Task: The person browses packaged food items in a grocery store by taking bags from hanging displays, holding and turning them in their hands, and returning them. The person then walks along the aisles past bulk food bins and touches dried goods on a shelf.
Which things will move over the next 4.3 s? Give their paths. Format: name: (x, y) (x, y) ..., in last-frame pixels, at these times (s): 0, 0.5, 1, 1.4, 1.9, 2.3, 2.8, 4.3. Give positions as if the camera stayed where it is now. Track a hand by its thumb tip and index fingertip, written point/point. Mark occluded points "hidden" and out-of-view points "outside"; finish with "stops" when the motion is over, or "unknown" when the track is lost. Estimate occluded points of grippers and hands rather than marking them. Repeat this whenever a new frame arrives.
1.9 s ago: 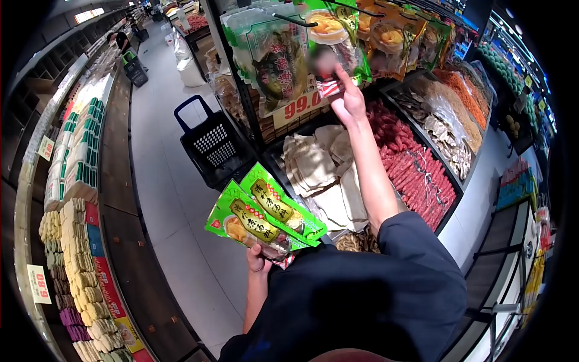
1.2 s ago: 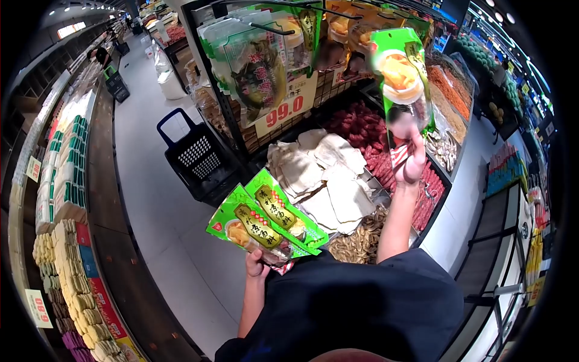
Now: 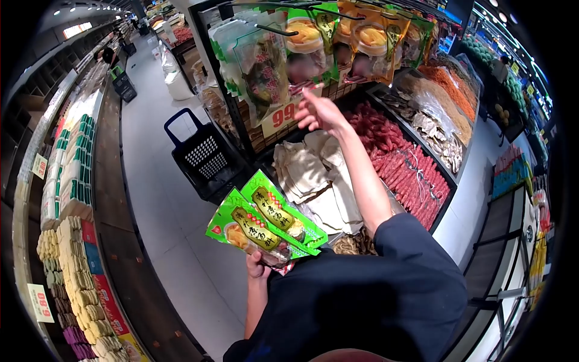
green soup mix bag: (281, 211) (289, 187) (362, 67) (353, 67) (315, 52) (308, 50) stops
green soup mix bag: (251, 232) (257, 224) (251, 225) (247, 226) (246, 228) (257, 216) (352, 118) (333, 61)
left hand: (255, 254)/(264, 234) (263, 245)/(265, 226) (257, 243)/(259, 225) (253, 243)/(255, 228) (253, 247)/(255, 230) (262, 236)/(263, 220) (284, 236)/(282, 215) (271, 237)/(275, 228)
right hand: (306, 93)/(299, 110) (309, 212)/(305, 189) (386, 97)/(386, 75) (380, 89)/(375, 72) (340, 75)/(351, 78) (303, 218)/(293, 193) (370, 153)/(368, 122) (283, 139)/(280, 133)

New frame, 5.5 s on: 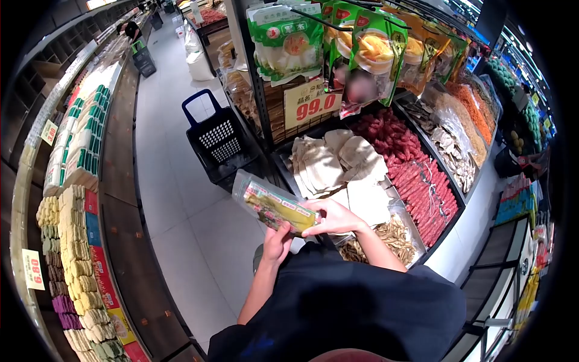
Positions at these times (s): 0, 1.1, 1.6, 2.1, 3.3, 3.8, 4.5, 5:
clear pickled greens pouch: (276, 205) (268, 225) (250, 204) (236, 209) (239, 208) (237, 211) (239, 207) (239, 201)
green and white pickled pepper bag: (286, 43) (346, 78) (290, 208) (269, 221) (262, 214) hidden hidden hidden
green and white pickled pepper bag: hidden (283, 47) (283, 47) (283, 47) (281, 226) (271, 232) (270, 231) hidden
green and white pickled pepper bag: hidden hidden hidden hidden (280, 38) (280, 38) (357, 84) (280, 215)
left hand: (282, 227)/(285, 209) (278, 241)/(276, 227) (274, 234)/(282, 218) (271, 234)/(270, 221) (269, 234)/(276, 220) (273, 240)/(270, 228) (275, 241)/(274, 229) (275, 235)/(276, 218)
right hand: (307, 234)/(304, 216) (368, 115)/(351, 82) (306, 224)/(299, 216) (305, 171)/(304, 177) (297, 234)/(296, 238) (306, 170)/(307, 175) (376, 117)/(349, 73) (297, 229)/(295, 221)

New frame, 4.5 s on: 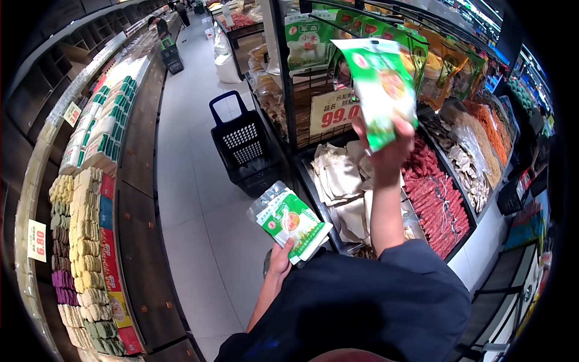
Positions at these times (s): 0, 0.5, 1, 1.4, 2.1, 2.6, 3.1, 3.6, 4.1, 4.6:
green and white pickled pepper bag: (382, 91) (301, 212) (286, 220) (288, 226) (295, 223) (299, 222) (295, 221) (294, 221) (295, 225) (300, 218)
green and white pickled pepper bag: (308, 41) (308, 41) (308, 41) (308, 41) (443, 132) (389, 109) (373, 86) (337, 61) (310, 42) (310, 42)
right hand: (397, 121)/(376, 82) (316, 226)/(314, 220) (329, 205)/(330, 208) (315, 92)/(310, 81) (420, 183)/(402, 176) (378, 158)/(369, 156) (379, 133)/(368, 130) (337, 92)/(325, 86) (295, 131)/(289, 119) (318, 234)/(312, 197)

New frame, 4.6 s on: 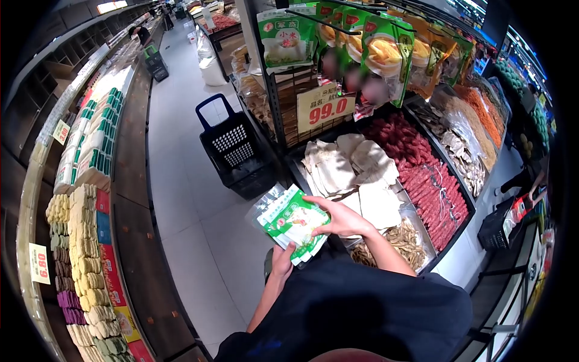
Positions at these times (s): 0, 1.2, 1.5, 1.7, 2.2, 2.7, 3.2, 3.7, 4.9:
green and white pickled pepper bag: hidden hidden hidden hidden hidden hidden (288, 231) (287, 233) (295, 218)
green and white pickled pepper bag: hidden (289, 232) (288, 232) (287, 232) (289, 235) (289, 226) (362, 123) (354, 85) (303, 47)
green and white pickled pepper bag: (294, 222) (363, 85) (356, 80) (333, 62) (291, 42) (295, 44) (295, 44) (295, 44) hidden
right hand: (314, 236)/(305, 199) (375, 101)/(383, 75) (370, 93)/(377, 68) (346, 73)/(352, 51) (297, 89)/(302, 64) (304, 242)/(296, 207) (366, 152)/(376, 111) (362, 102)/(370, 67) (314, 240)/(296, 209)

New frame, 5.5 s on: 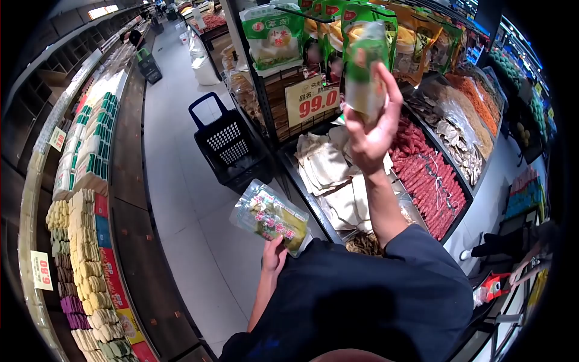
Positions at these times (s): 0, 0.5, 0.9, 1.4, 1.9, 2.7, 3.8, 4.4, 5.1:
clear pickled greens pouch: (271, 218) (268, 221) (263, 218) (251, 214) (345, 92) (340, 72) (290, 55) stops
green and white pickled pepper bag: (365, 77) (333, 58) (285, 43) (275, 40) (275, 40) (275, 40) hidden hidden hidden
left hand: (279, 238)/(278, 224) (276, 240)/(274, 227) (272, 240)/(270, 225) (270, 238)/(270, 225) (291, 236)/(287, 211) (288, 234)/(289, 221) (257, 244)/(260, 236) (301, 279)/(304, 273) (310, 351)/(312, 346)
right hand: (349, 114)/(379, 70) (332, 99)/(347, 58) (283, 68)/(294, 36) (277, 244)/(258, 204) (336, 148)/(356, 101) (335, 118)/(356, 73) (282, 220)/(277, 207) (315, 281)/(315, 273) (343, 347)/(342, 346)

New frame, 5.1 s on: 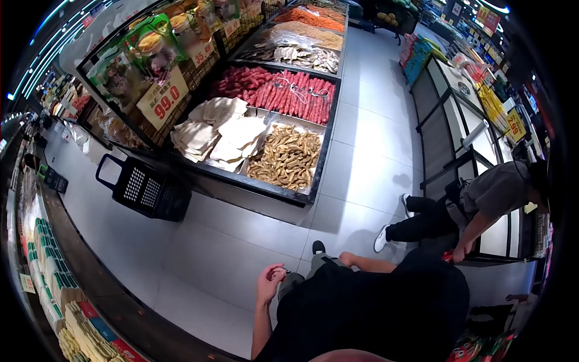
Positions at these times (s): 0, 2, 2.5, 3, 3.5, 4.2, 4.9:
left hand: (283, 272)/(282, 266) (353, 119)/(353, 120) (358, 90)/(357, 94) (357, 54)/(357, 56) (360, 47)/(358, 48) (357, 39)/(355, 40) (359, 26)/(357, 27)
right hand: (339, 264)/(340, 265) (404, 140)/(403, 143) (393, 61)/(391, 62) (395, 73)/(394, 75) (394, 52)/(393, 54) (379, 32)/(378, 33) (383, 29)/(383, 30)

